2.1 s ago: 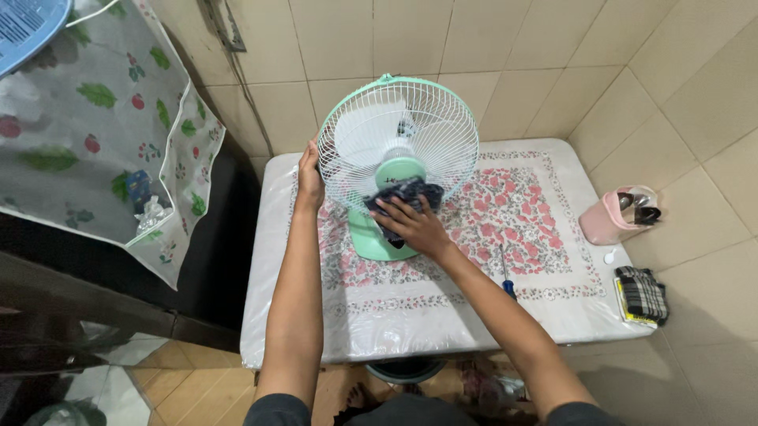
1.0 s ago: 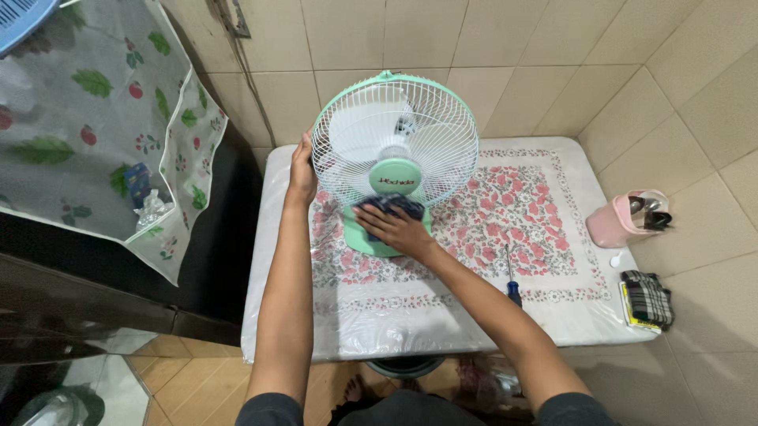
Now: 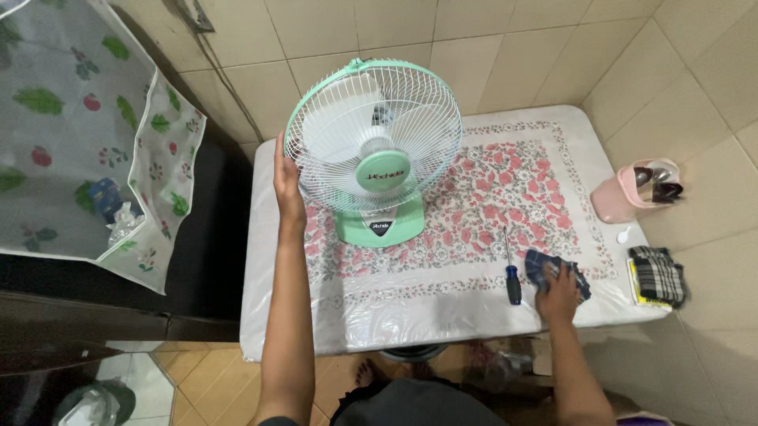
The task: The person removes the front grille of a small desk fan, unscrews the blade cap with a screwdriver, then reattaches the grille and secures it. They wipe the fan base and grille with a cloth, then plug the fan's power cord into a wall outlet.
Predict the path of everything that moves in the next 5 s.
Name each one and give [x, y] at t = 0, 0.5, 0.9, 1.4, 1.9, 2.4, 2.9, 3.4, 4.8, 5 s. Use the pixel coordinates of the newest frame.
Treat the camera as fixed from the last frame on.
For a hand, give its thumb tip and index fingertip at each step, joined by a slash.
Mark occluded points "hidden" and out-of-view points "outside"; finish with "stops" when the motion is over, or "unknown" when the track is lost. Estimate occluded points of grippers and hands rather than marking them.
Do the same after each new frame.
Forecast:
white power cord with plug: hidden hidden hidden hidden [409, 62] outside [530, 40] [620, 123] outside outside
left hand: [287, 157]/[282, 134] [310, 164]/[277, 144] [299, 152]/[276, 133] [294, 160]/[276, 137] [298, 158]/[282, 141] [300, 157]/[284, 138] [315, 145]/[283, 116] [466, 50]/[462, 10] outside outside
right hand: [536, 285]/[543, 258] [505, 175]/[512, 157] [463, 114]/[439, 109] [425, 106]/[413, 110] [437, 78]/[433, 86] outside unknown

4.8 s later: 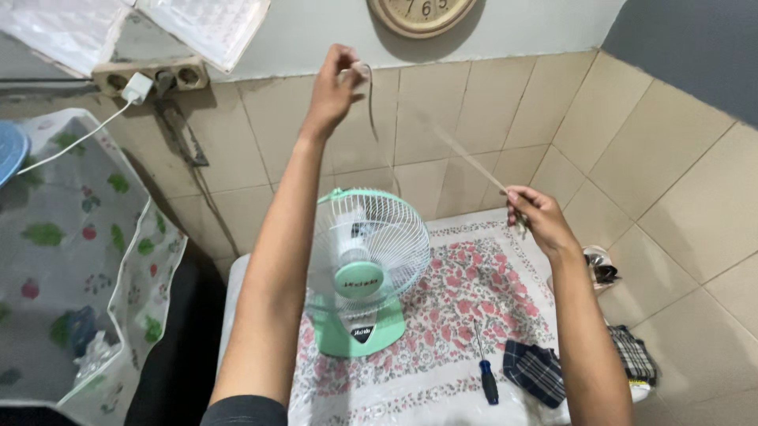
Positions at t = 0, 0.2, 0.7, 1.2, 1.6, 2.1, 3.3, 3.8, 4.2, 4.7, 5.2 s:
white power cord with plug: [409, 106] [401, 124] [341, 144] [225, 170] [223, 221] [247, 280] [216, 220] [207, 189] [204, 158] [219, 150] [211, 149]
left hand: [360, 66]/[356, 62] [349, 78]/[342, 73] [269, 144]/[268, 141] [162, 213]/[172, 214] [189, 292]/[191, 296] [233, 360]/[245, 357] [206, 276]/[206, 267] [199, 205]/[208, 199] [183, 172]/[191, 159] [196, 158]/[202, 145] [199, 155]/[205, 141]
right hand: [511, 195]/[503, 193] [512, 199]/[504, 192] [465, 157]/[461, 155] [361, 114]/[362, 110] [341, 105]/[330, 106] [241, 190]/[239, 177] [179, 104]/[187, 103] [190, 88]/[197, 92] [209, 75]/[216, 82] [224, 83]/[225, 84] [198, 67]/[205, 70]

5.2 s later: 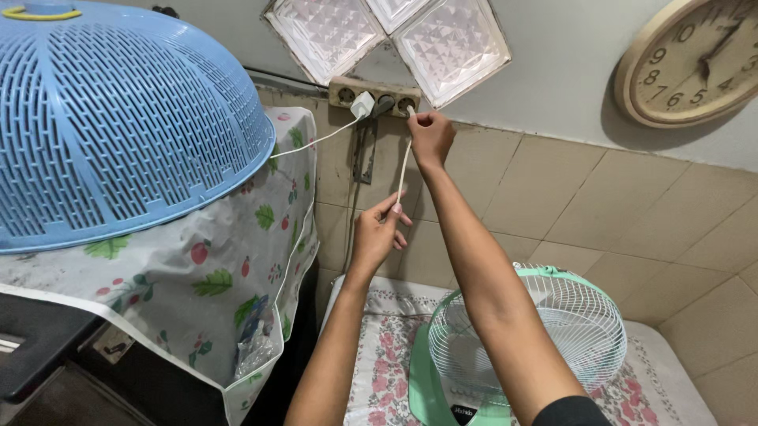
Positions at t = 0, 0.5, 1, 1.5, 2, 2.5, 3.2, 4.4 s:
white power cord with plug: [399, 195] [395, 192] [398, 187] [400, 183] [396, 185] [392, 168] [388, 178] [410, 328]
left hand: [399, 205]/[405, 190] [393, 202]/[396, 188] [395, 196]/[399, 182] [398, 191]/[403, 177] [393, 191]/[398, 179] [392, 168]/[403, 168] [389, 187]/[384, 177] [480, 350]/[464, 316]
right hand: [413, 114]/[416, 118] [411, 109]/[414, 113] [408, 106]/[410, 110] [402, 105]/[402, 111] [404, 102]/[410, 112] [407, 103]/[402, 110] [409, 131]/[401, 139] [675, 373]/[656, 342]

